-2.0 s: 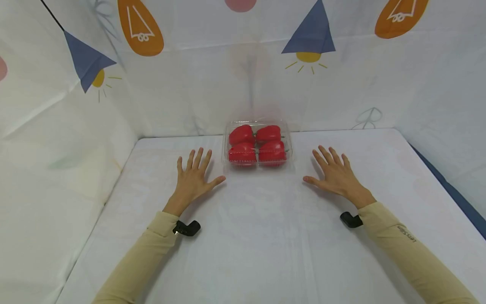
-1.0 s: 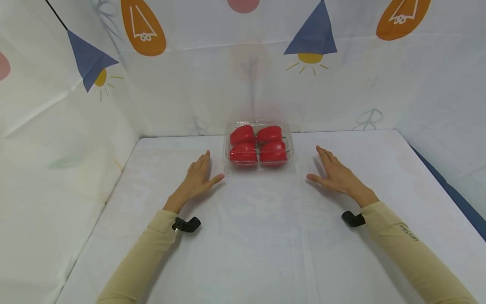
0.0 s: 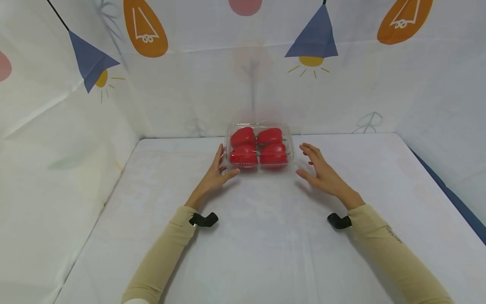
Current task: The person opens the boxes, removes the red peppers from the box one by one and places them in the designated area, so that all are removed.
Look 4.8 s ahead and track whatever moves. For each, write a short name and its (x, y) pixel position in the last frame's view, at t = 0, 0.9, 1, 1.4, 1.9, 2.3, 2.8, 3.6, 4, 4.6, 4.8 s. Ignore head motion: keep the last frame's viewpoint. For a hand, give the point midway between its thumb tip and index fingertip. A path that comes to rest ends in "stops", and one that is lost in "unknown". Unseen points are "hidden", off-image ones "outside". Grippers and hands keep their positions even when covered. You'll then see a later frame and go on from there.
right hand: (301, 160) (283, 158) (283, 158) (283, 158) (284, 158) (284, 157) (285, 158) (287, 153) (290, 149) (299, 127) (302, 119)

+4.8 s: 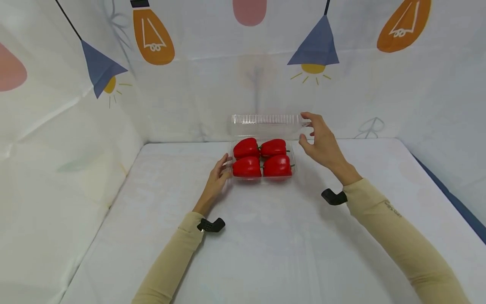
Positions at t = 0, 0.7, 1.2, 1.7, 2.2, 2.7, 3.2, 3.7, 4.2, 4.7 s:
right hand: (304, 124) (302, 108) (299, 112) (299, 116) (297, 136) (288, 154) (283, 163) stops

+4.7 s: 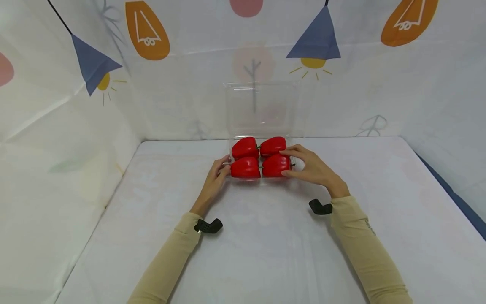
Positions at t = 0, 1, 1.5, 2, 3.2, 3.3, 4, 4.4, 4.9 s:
red bell pepper: (276, 165) (276, 166) (278, 165) (280, 162) (297, 142) (299, 141) (311, 137) (313, 141) (315, 148)
right hand: (283, 165) (275, 165) (276, 162) (280, 157) (307, 137) (310, 135) (324, 129) (326, 133) (327, 137)

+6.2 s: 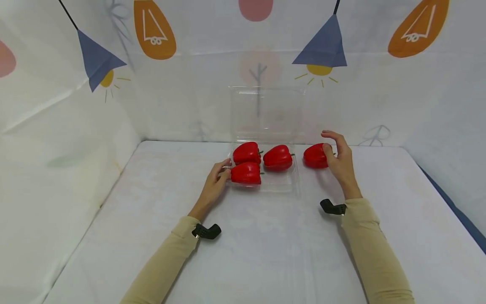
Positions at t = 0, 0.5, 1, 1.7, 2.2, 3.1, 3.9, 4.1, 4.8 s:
red bell pepper: (278, 158) (278, 158) (278, 158) (278, 159) (279, 159) (287, 149) (296, 145) (300, 144) (314, 140)
right hand: (328, 139) (304, 145) (283, 156) (282, 159) (282, 160) (292, 150) (303, 144) (307, 144) (322, 140)

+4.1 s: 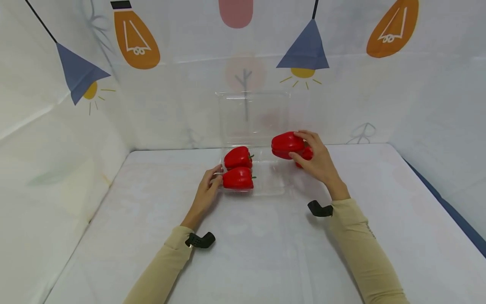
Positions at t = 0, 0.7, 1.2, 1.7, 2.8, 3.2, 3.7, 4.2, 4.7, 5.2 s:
red bell pepper: (288, 145) (301, 141) (308, 139) (318, 137) (334, 136) (337, 138) (346, 142) (343, 150) (341, 155) (341, 155)
right hand: (295, 145) (309, 140) (318, 138) (328, 136) (344, 134) (347, 134) (357, 138) (353, 146) (351, 151) (350, 149)

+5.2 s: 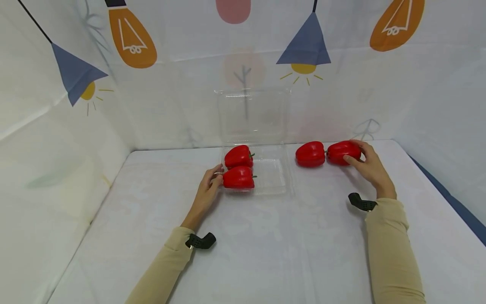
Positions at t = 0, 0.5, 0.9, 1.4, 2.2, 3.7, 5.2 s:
left hand: (221, 171) (221, 172) (221, 172) (221, 172) (220, 172) (221, 183) (221, 182)
right hand: (353, 147) (354, 146) (364, 138) (356, 130) (323, 138) (255, 180) (247, 181)

